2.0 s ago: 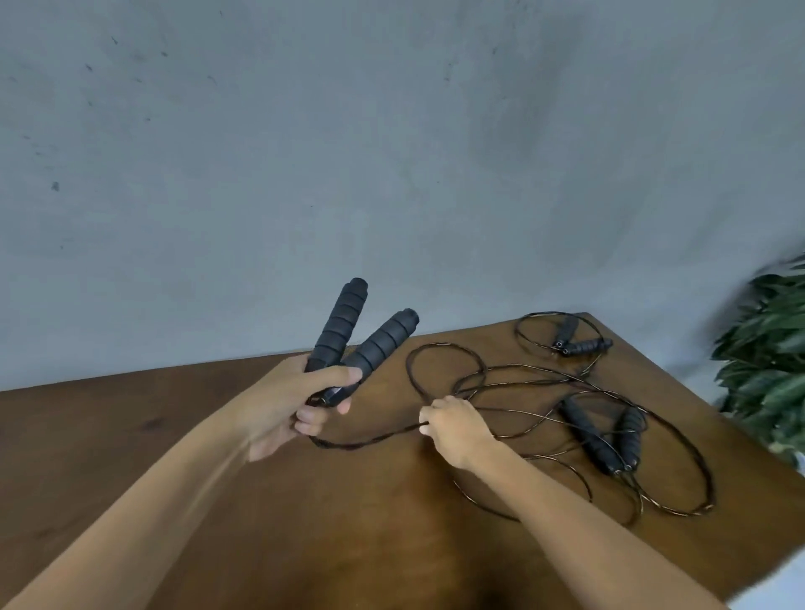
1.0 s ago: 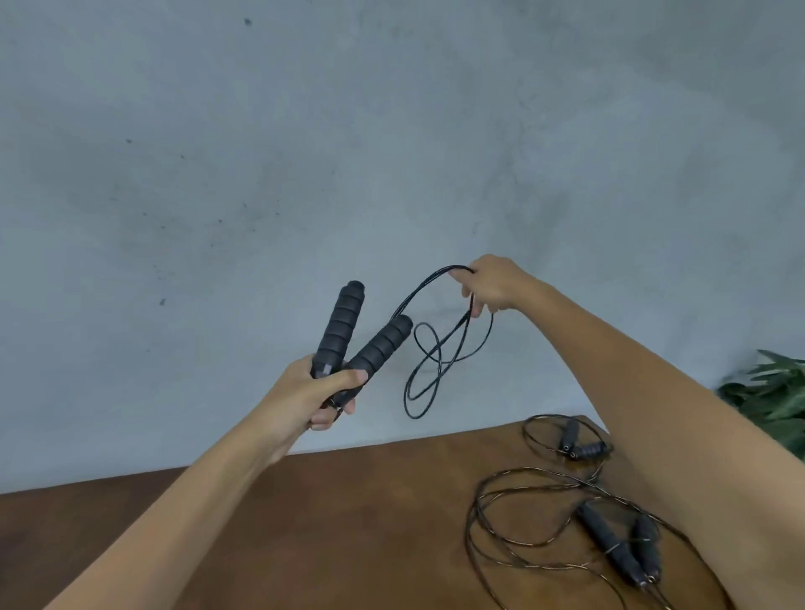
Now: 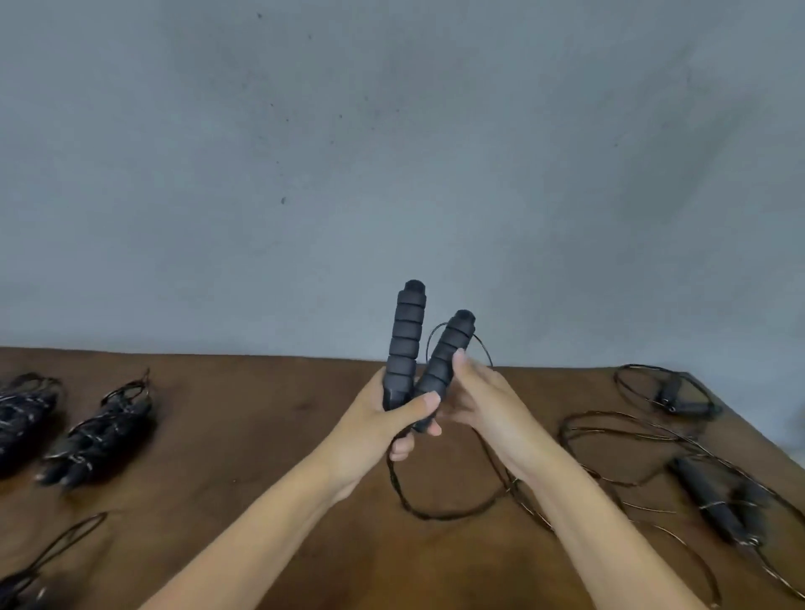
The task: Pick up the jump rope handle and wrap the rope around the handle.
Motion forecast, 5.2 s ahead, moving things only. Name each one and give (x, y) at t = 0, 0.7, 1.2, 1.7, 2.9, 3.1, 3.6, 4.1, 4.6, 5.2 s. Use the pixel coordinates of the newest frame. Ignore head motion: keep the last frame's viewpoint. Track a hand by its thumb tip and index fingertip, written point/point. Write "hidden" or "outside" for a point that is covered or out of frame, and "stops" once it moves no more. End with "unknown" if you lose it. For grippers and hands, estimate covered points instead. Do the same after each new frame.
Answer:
black jump rope with foam handles: (423, 357) (378, 421) (374, 419) (367, 388) (298, 371) (311, 391) (364, 412) (403, 442) (376, 413) (349, 411)
left hand: (440, 396)/(431, 382) (355, 438)/(389, 445) (351, 439)/(387, 457) (371, 400)/(404, 413) (329, 384)/(331, 404) (343, 407)/(341, 425) (376, 418)/(391, 455) (426, 497)/(407, 492) (394, 467)/(393, 467) (382, 455)/(380, 464)
right hand: (450, 352)/(428, 373) (381, 415)/(371, 424) (365, 389)/(362, 379) (359, 354)/(355, 354) (392, 480)/(410, 494) (422, 441)/(427, 447) (371, 377)/(375, 369) (332, 382)/(332, 375) (385, 397)/(388, 412) (380, 449)/(366, 471)

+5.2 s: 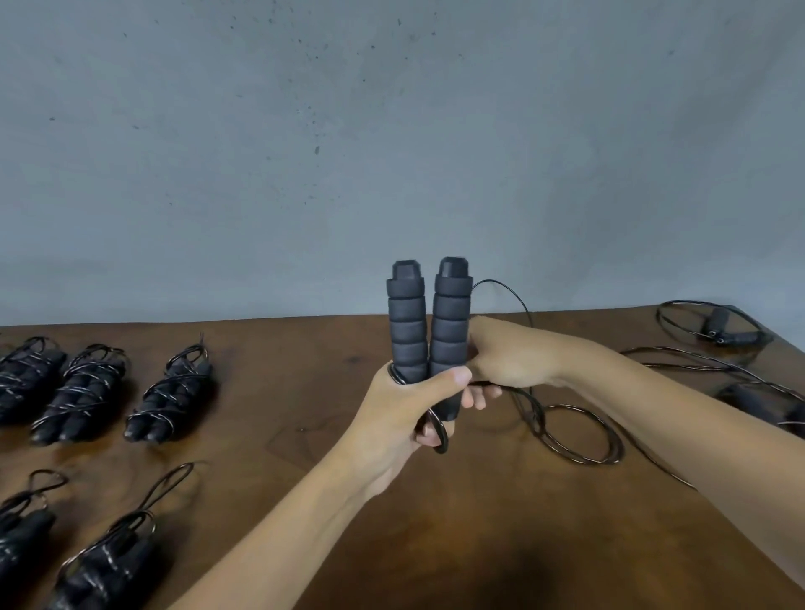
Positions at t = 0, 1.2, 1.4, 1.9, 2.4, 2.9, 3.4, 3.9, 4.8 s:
black jump rope with foam handles: (429, 342) (357, 351) (404, 360) (533, 377) (594, 383) (557, 353) (519, 354) (506, 341) (519, 343)
left hand: (473, 378)/(468, 388) (393, 359)/(385, 371) (432, 374)/(426, 385) (549, 401)/(530, 414) (610, 418)/(575, 419) (589, 360)/(577, 379) (544, 351)/(533, 371) (518, 340)/(502, 348) (522, 345)/(502, 352)
right hand: (460, 378)/(453, 398) (480, 410)/(478, 427) (500, 390)/(516, 402) (558, 335)/(545, 338) (567, 338)/(569, 335) (574, 355)/(590, 376) (567, 380)/(560, 395) (595, 354)/(590, 362) (607, 330)/(581, 329)

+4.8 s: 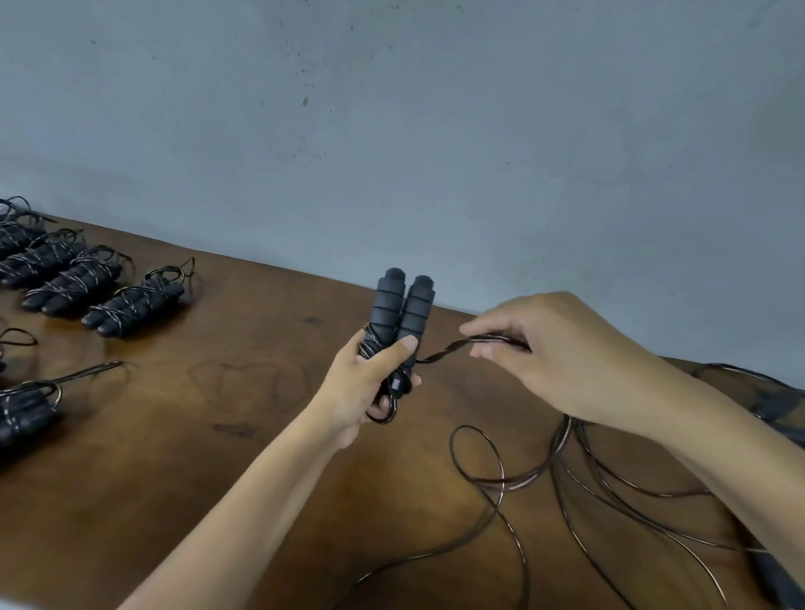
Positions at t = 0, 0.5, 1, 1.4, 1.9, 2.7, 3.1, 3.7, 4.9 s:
black jump rope with foam handles: (395, 333) (433, 363) (430, 373) (417, 364) (342, 269) (265, 225) (277, 281) (293, 279) (300, 303)
left hand: (413, 340)/(402, 344) (452, 392)/(420, 377) (438, 397)/(423, 383) (416, 379)/(416, 373) (347, 262)/(356, 284) (296, 236)/(287, 246) (296, 315)/(284, 299) (273, 309)/(281, 293) (315, 317)/(322, 324)
right hand: (478, 342)/(453, 333) (450, 310)/(447, 304) (435, 314)/(438, 315) (458, 335)/(435, 340) (430, 289)/(429, 317) (338, 192)/(332, 208) (294, 190)/(293, 205) (347, 228)/(335, 245) (378, 220)/(355, 221)

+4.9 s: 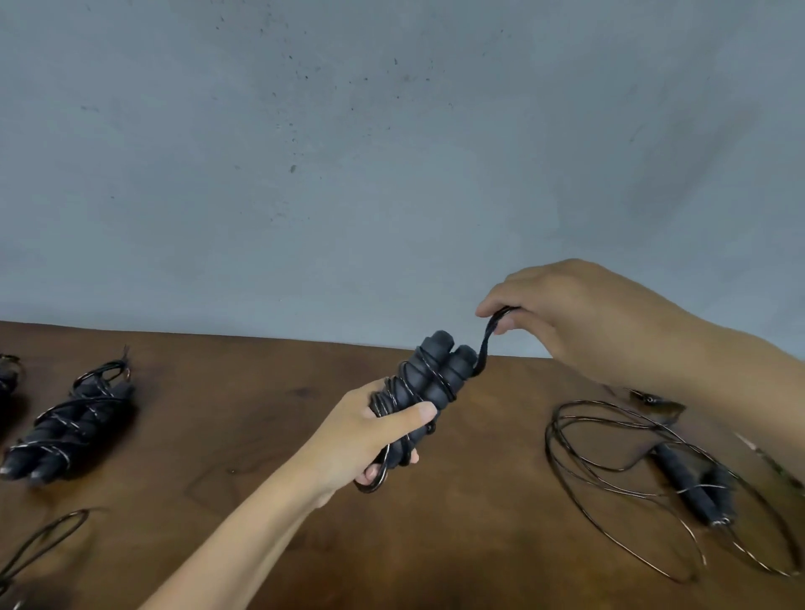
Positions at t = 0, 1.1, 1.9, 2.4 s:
black jump rope with foam handles: (416, 395) (443, 463) (457, 465) (438, 418)
left hand: (431, 405)/(420, 408) (433, 483)/(419, 423) (437, 487)/(455, 406) (452, 458)/(434, 391)
right hand: (507, 314)/(477, 314) (435, 415)/(432, 408) (448, 434)/(427, 432) (441, 441)/(436, 455)

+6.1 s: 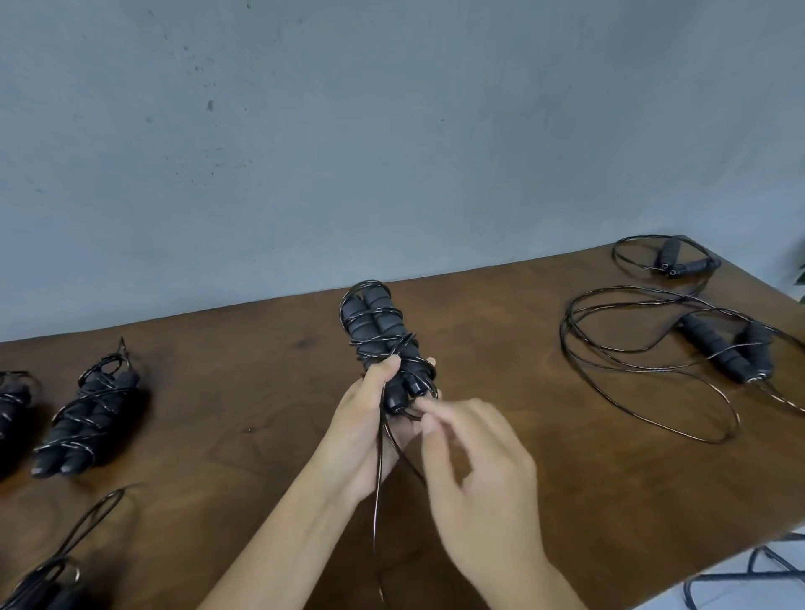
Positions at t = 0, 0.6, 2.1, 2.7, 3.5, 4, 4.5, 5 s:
black jump rope with foam handles: (385, 345) (417, 334) (464, 381) (497, 372) (464, 380) (455, 421) (478, 428) (472, 415)
left hand: (397, 362)/(413, 370) (415, 349)/(439, 360) (459, 401)/(478, 408) (482, 421)/(496, 398) (420, 361)/(460, 365) (537, 433)/(491, 415) (541, 425)/(512, 410) (523, 412)/(515, 341)
right hand: (433, 418)/(420, 403) (413, 413)/(401, 428) (508, 451)/(501, 460) (495, 430)/(473, 410) (506, 416)/(498, 392) (506, 408)/(486, 376) (514, 374)/(509, 374) (514, 308)/(525, 341)

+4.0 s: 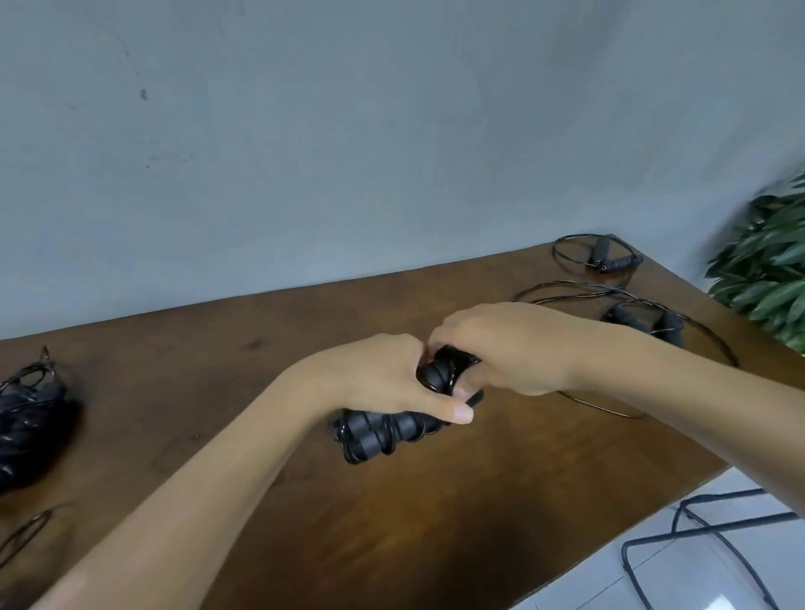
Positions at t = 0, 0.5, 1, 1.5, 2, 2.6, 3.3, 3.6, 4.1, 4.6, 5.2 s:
black jump rope with foam handles: (405, 410) (426, 415) (420, 403) (415, 397) (395, 389) (417, 404) (414, 425) (395, 430) (371, 419) (380, 431) (357, 374)
left hand: (479, 415)/(439, 402) (482, 408)/(457, 396) (467, 397)/(459, 332) (456, 390)/(441, 368) (434, 364)/(406, 360) (465, 394)/(422, 341) (456, 438)/(460, 381) (430, 412)/(443, 362) (395, 386)/(432, 344) (445, 400)/(444, 361) (411, 318)/(385, 307)
right hand: (452, 394)/(434, 366) (457, 362)/(454, 362) (456, 301)/(467, 331) (463, 279)/(471, 296) (486, 317)/(487, 327) (403, 313)/(400, 319) (436, 315)/(423, 319) (410, 298)/(402, 298) (434, 323)/(432, 319) (378, 322)/(384, 327) (407, 319)/(388, 315)

